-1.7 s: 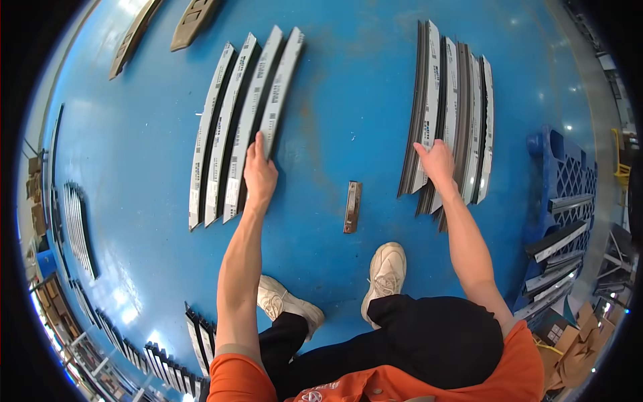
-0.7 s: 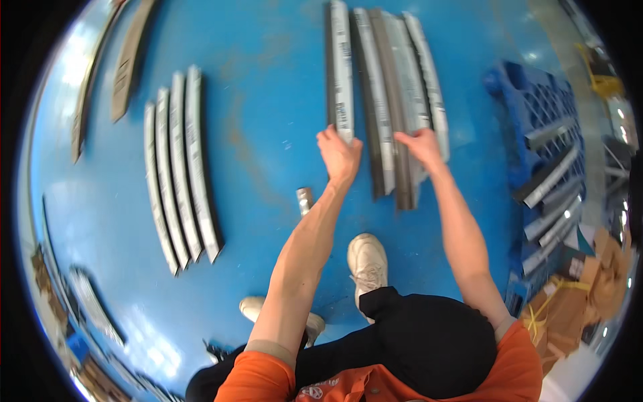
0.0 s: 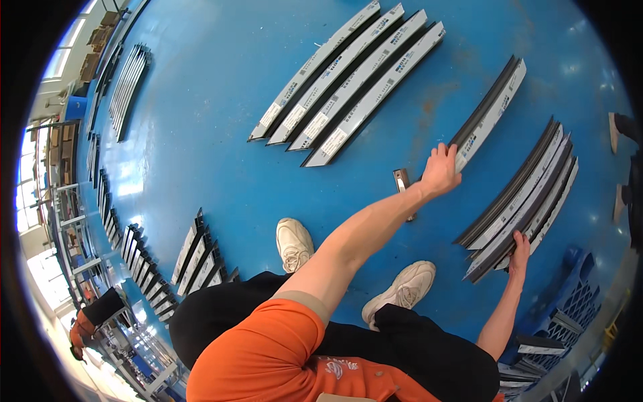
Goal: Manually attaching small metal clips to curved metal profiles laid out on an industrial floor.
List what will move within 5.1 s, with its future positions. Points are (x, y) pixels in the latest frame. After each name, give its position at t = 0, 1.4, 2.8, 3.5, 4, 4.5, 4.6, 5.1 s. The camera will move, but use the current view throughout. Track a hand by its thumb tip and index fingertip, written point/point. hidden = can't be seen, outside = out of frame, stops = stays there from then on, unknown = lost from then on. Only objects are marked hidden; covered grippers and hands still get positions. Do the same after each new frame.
curved metal profile with white film: (485, 118) (481, 119) (473, 124) stops
curved metal profile with white film: (528, 204) (502, 167) (507, 160) stops
curved metal profile with white film: (543, 206) (543, 206) (543, 206) (543, 206) (528, 178) (513, 163) (522, 182) (519, 181)
curved metal profile with white film: (550, 207) (550, 207) (529, 193) (531, 199) stops
curved metal profile with white film: (557, 208) (557, 208) (557, 208) (533, 210) (533, 219) (526, 205) (535, 221) (538, 214)
left hand: (455, 174)/(453, 147) (444, 172)/(441, 146) (477, 205)/(492, 191) (492, 197)/(501, 182) (489, 204)/(501, 191) (477, 212)/(488, 195) (476, 215)/(487, 200) (371, 110)/(360, 79)
right hand: (517, 230)/(513, 235) (487, 180)/(491, 192) (491, 210)/(498, 217) (494, 228)/(501, 233) (496, 239)/(502, 244) (496, 231)/(498, 237) (502, 231)/(494, 238) (508, 201)/(508, 195)

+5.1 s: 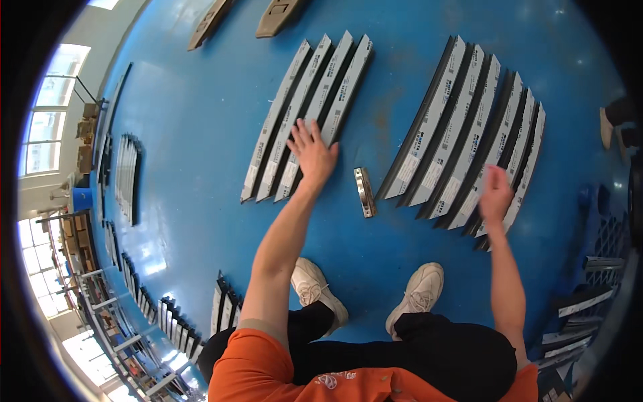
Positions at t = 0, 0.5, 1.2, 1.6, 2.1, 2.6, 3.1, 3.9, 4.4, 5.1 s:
metal jig with handle: (365, 192) (365, 192) (346, 211) (348, 216) (322, 215) (237, 172) stops
left hand: (337, 143)/(315, 120) (320, 146)/(305, 123) (336, 223)/(337, 208) (295, 265)/(297, 260) (324, 230)/(318, 211) (240, 203)/(239, 200) (237, 213)/(236, 211) (239, 192)/(237, 189) (239, 192)/(237, 189) (277, 200)/(273, 197)
right hand: (490, 176)/(488, 170) (386, 215)/(391, 210) (353, 224)/(360, 222) (352, 229)/(358, 225) (345, 220)/(343, 217) (254, 166)/(254, 164) (246, 169)/(250, 165) (245, 178)/(251, 172) stops

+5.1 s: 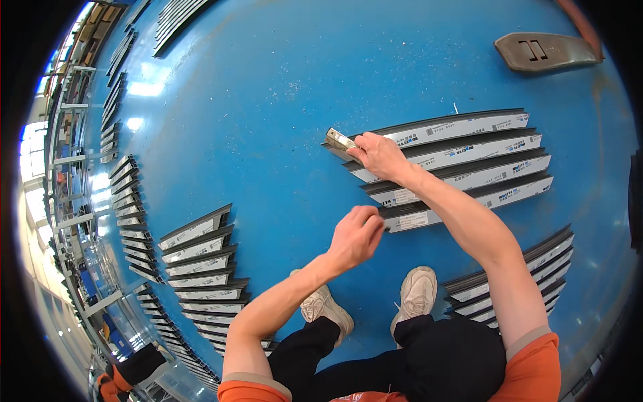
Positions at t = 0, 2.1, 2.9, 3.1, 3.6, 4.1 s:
metal jig with handle: (346, 146) hidden (360, 164) (359, 164) (358, 165) (374, 181)
left hand: (372, 220)/(374, 218) (343, 176)/(344, 169) (344, 175)/(346, 169) (345, 174)/(346, 169) (347, 176)/(346, 174) (354, 214)/(351, 212)

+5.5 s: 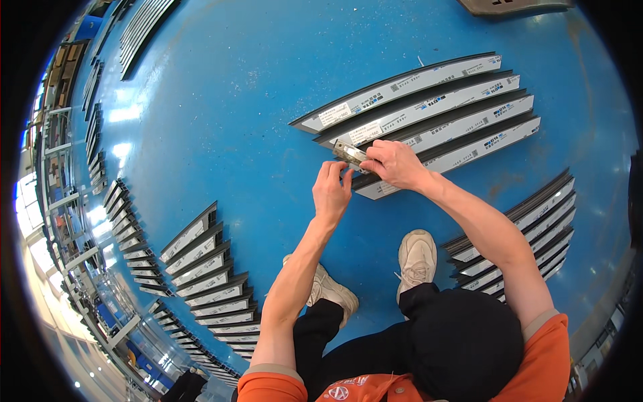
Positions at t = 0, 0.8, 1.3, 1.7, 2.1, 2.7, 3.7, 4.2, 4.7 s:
metal jig with handle: (354, 157) (371, 182) (368, 179) (366, 177) (364, 179) (363, 180) (365, 182) (377, 183) (430, 127)
handful of small metal clips: hidden (345, 202) hidden hidden hidden hidden (382, 210) (391, 208) (402, 205)
left hand: (347, 172)/(345, 167) (353, 201)/(351, 198) (352, 195)/(355, 189) (354, 196)/(356, 191) (352, 196)/(353, 190) (355, 193)/(356, 191) (381, 202)/(381, 192) (380, 213)/(391, 193) (360, 182)/(365, 175)
right hand: (364, 163)/(377, 163) (379, 193)/(390, 194) unknown

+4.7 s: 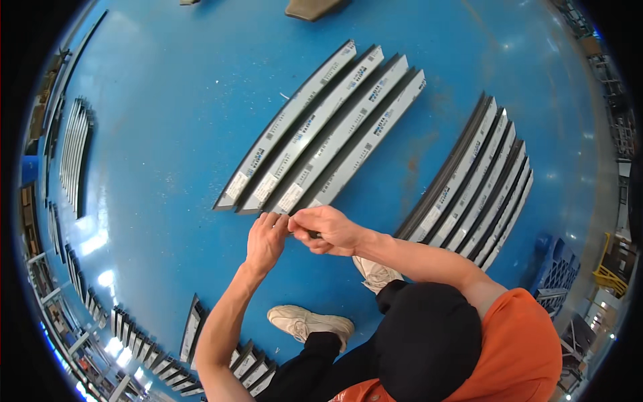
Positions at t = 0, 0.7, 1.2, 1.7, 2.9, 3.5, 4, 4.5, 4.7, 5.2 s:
metal jig with handle: (316, 149) (343, 63) (346, 57) (346, 58) (344, 59) (373, 60) (373, 60) (373, 60) (373, 59) (396, 64)
handful of small metal clips: (313, 234) (387, 64) (362, 50) (356, 52) (400, 70) (391, 54) (385, 56) (386, 56) (398, 59) (429, 69)
left hand: (285, 228)/(286, 220) (346, 59)/(339, 65) (350, 61)/(344, 68) (351, 62)/(346, 69) (352, 63)/(348, 69) (379, 66)/(375, 73) (380, 66)/(374, 75) (379, 65)/(374, 74) (379, 65)/(374, 74) (403, 70)/(401, 75)
right hand: (297, 217)/(292, 230) (372, 59)/(374, 61) (356, 48)/(355, 47) (356, 46)/(356, 46) (390, 72)/(390, 72) (384, 55)/(382, 52) (383, 55)/(382, 53) (384, 55)/(384, 52) (389, 66)/(389, 64) (419, 68)/(422, 67)

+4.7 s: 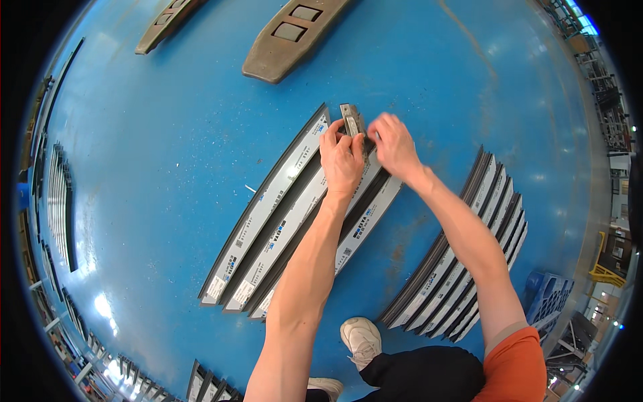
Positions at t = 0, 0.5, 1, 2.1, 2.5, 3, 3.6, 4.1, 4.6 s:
metal jig with handle: (354, 129) (382, 135) (381, 138) (383, 136) (381, 137) (383, 136) (400, 153) stops
handful of small metal clips: (384, 123) (422, 134) (398, 130) (398, 128) (401, 132) (421, 173) (428, 153) (418, 151) (417, 154)
left hand: (360, 137)/(355, 148) (391, 143)/(388, 148) (388, 146)/(382, 155) (389, 146)/(383, 154) (388, 146)/(382, 155) (388, 146)/(382, 155) (410, 161)/(405, 167) stops
right hand: (374, 135)/(374, 133) (410, 135)/(414, 133) (392, 127)/(391, 125) (395, 126)/(395, 123) (396, 131)/(396, 128) (413, 171)/(415, 173) (421, 146)/(423, 141) (413, 146)/(412, 144) (416, 151)/(413, 146)

